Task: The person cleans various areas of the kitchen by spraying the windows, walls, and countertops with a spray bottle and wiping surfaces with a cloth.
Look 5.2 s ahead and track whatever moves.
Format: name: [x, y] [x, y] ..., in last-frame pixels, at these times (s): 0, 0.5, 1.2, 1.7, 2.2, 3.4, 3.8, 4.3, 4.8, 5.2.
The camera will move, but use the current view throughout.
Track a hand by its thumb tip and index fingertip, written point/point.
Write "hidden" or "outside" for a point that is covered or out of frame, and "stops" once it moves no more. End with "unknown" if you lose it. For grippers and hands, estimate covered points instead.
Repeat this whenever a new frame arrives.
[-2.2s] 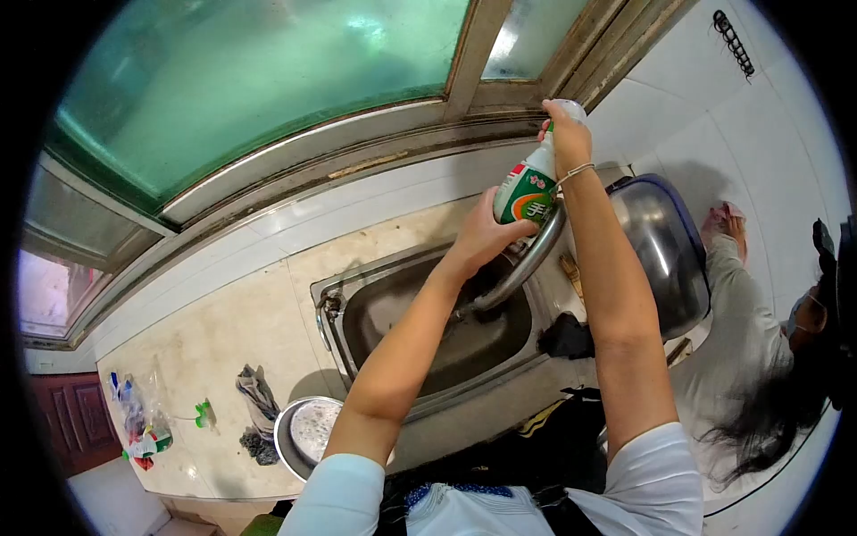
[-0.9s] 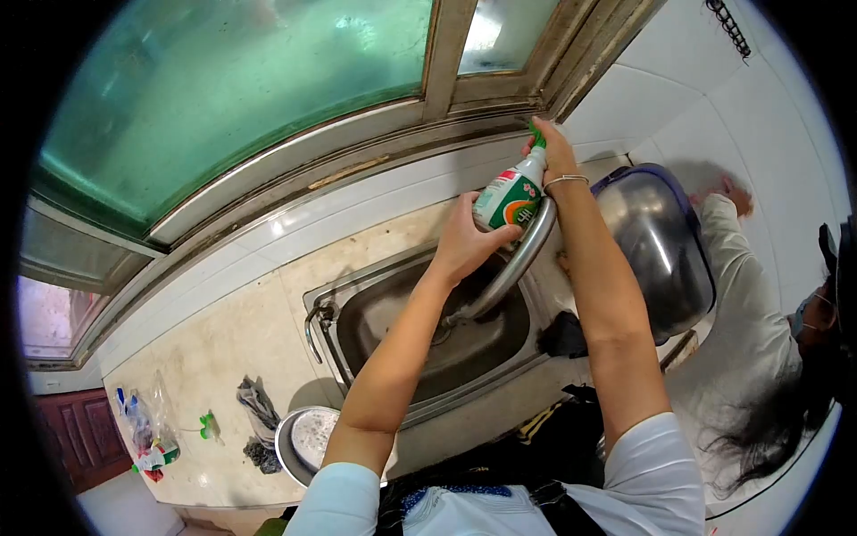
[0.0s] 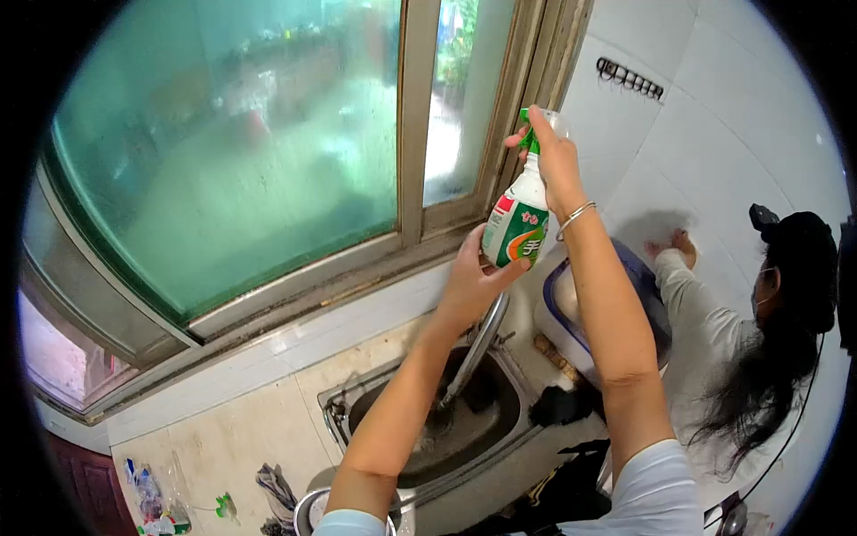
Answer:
white spray bottle with green label: [522, 204] [609, 77] hidden hidden [645, 80] [582, 223] [565, 263] [545, 272] [514, 281] [565, 228]
left hand: [522, 259]/[495, 225] [460, 341]/[457, 321] [385, 423]/[392, 405] [381, 450]/[386, 431] [376, 490]/[382, 475] [365, 498]/[370, 483] [370, 500]/[373, 488] [359, 502]/[362, 490] [340, 501]/[344, 491] [338, 495]/[342, 486]
right hand: [533, 106]/[523, 129] outside unknown

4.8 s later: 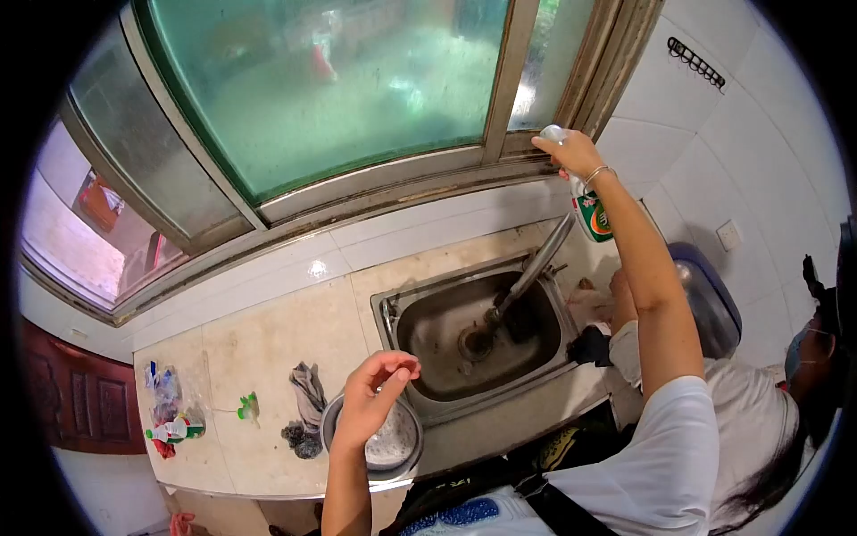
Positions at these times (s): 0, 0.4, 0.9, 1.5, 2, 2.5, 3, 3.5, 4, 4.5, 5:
white spray bottle with green label: [585, 198] [632, 165] [727, 14] hidden hidden hidden [750, 35] [729, 82] [690, 133] [661, 167] [637, 194]
left hand: [406, 368]/[411, 359] [401, 367]/[405, 359] [398, 347]/[405, 344] [392, 349]/[400, 341] [385, 344]/[394, 337] [374, 352]/[383, 343] [376, 365]/[385, 357] [382, 370]/[390, 364] [384, 380]/[390, 377] [389, 387]/[393, 382] [398, 377]/[402, 372]
right hand: [536, 137]/[550, 152] [604, 89]/[616, 110] unknown

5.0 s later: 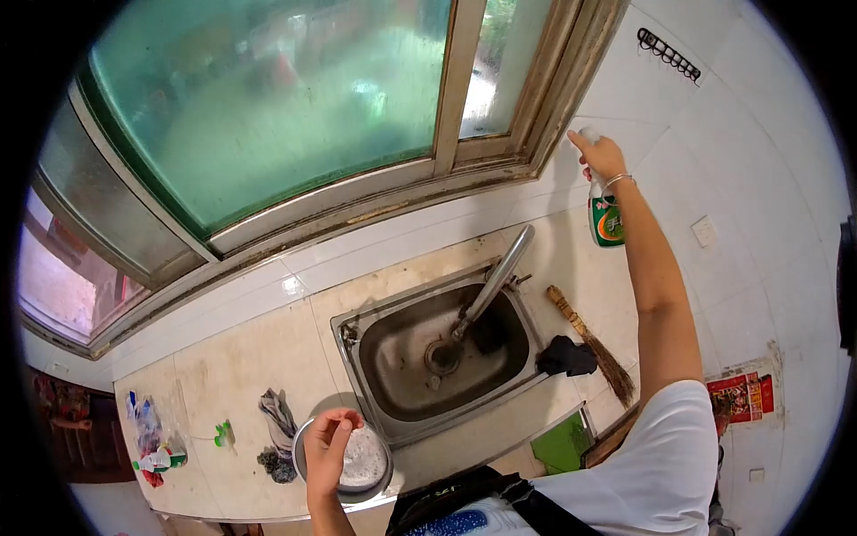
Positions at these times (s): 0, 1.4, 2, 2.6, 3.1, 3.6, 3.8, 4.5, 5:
white spray bottle with green label: [603, 201] [504, 344] [508, 337] [603, 139] [573, 170] [565, 214] [559, 218] [707, 34] hidden
left hand: [349, 417]/[352, 411] [435, 385]/[414, 341] [534, 267]/[517, 245] [628, 83]/[613, 86] [599, 114]/[583, 123] [584, 155]/[573, 172] [576, 161]/[561, 173] unknown
right hand: [570, 129]/[583, 156] [468, 301]/[487, 271] [487, 403]/[537, 328] [592, 176]/[600, 150] [565, 206]/[561, 183] [563, 237]/[555, 223] [564, 241]/[554, 229] [696, 76]/[679, 43] [759, 61]/[730, 20]

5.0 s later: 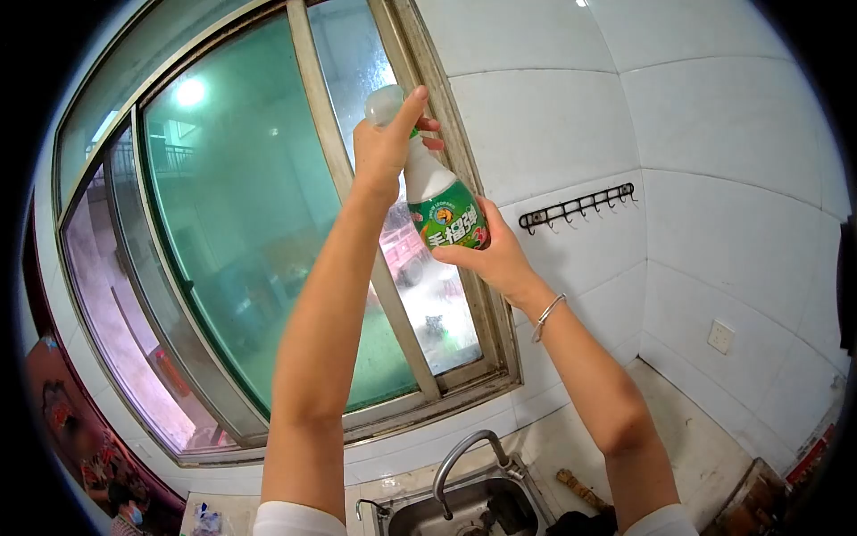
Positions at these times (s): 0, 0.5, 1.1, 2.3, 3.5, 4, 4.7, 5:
white spray bottle with green label: [434, 192] [426, 177] [431, 239] [161, 518] [123, 514] [124, 461] [98, 416] [87, 400]
left hand: [424, 86]/[419, 104] [405, 71]/[402, 96] [420, 139]/[419, 160] [140, 484]/[147, 482] [110, 484]/[116, 486] [108, 430]/[115, 436] [84, 387]/[90, 393] [72, 372]/[78, 374]
right hand: [439, 248]/[458, 202] [434, 231]/[450, 185] [438, 290]/[456, 243] outside outside outside outside outside

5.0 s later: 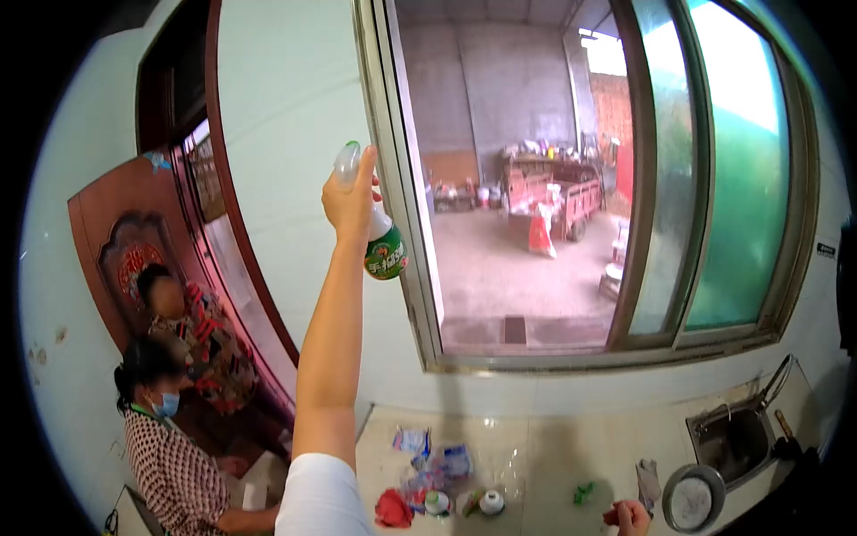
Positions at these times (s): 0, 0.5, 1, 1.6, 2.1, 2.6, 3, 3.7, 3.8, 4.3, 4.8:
white spray bottle with green label: [376, 228] [357, 134] [378, 154] [613, 223] [601, 352] [545, 412] [446, 414] [397, 403] [397, 398] [550, 401] [636, 532]
left hand: [374, 142]/[372, 163] [373, 42]/[357, 76] [384, 63]/[376, 90] [670, 153]/[647, 168] [651, 304]/[634, 315] [594, 376]/[570, 382] [487, 378]/[463, 379] [429, 371]/[409, 370] [442, 373]/[420, 371] [591, 375]/[573, 371] [656, 523]/[662, 506]
right hand: [622, 504]/[616, 504] [636, 501]/[631, 501] [642, 495]/[635, 495] [660, 507]/[653, 508] [674, 525]/[667, 524] [673, 529]/[665, 530] [658, 511]/[650, 513] [654, 524]/[648, 524] [653, 524]/[647, 523] outside outside/[675, 535]

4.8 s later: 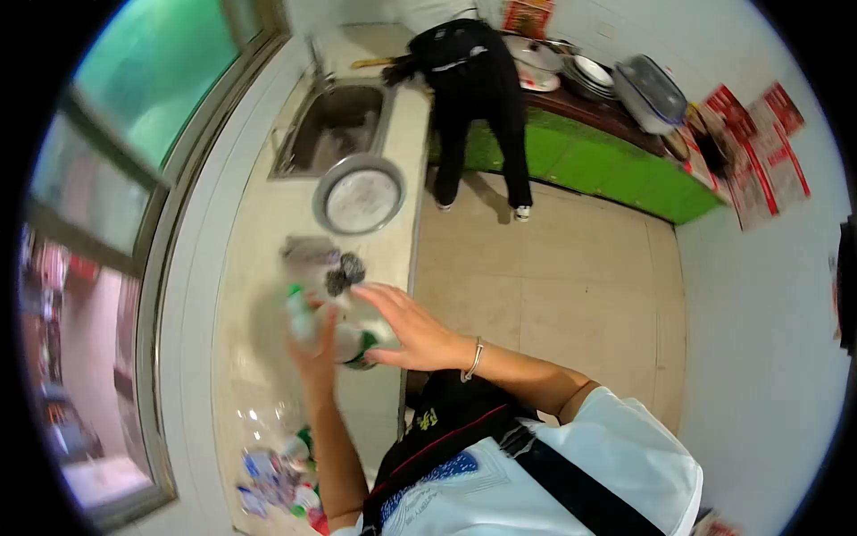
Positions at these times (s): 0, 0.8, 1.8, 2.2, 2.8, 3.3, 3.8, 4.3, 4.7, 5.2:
white spray bottle with green label: [335, 338] [664, 301] [740, 265] [755, 250] [761, 200] [760, 198] [766, 204] [760, 178] [752, 173] [747, 161]
left hand: [331, 306]/[310, 290] [621, 282]/[611, 253] [681, 192]/[674, 190] [710, 194]/[705, 195] [715, 182]/[714, 184] [718, 177]/[717, 179] [729, 183]/[727, 186] [725, 178]/[724, 180] [721, 175]/[720, 177] [714, 173]/[713, 175]
right hand: [375, 345]/[362, 287] [672, 262]/[667, 256] [750, 256]/[748, 261] [761, 240]/[758, 246] [762, 187]/[761, 195] [759, 185]/[761, 191] [764, 191]/[766, 196] [755, 162]/[757, 167] [744, 158]/[746, 162] [739, 145]/[741, 149]

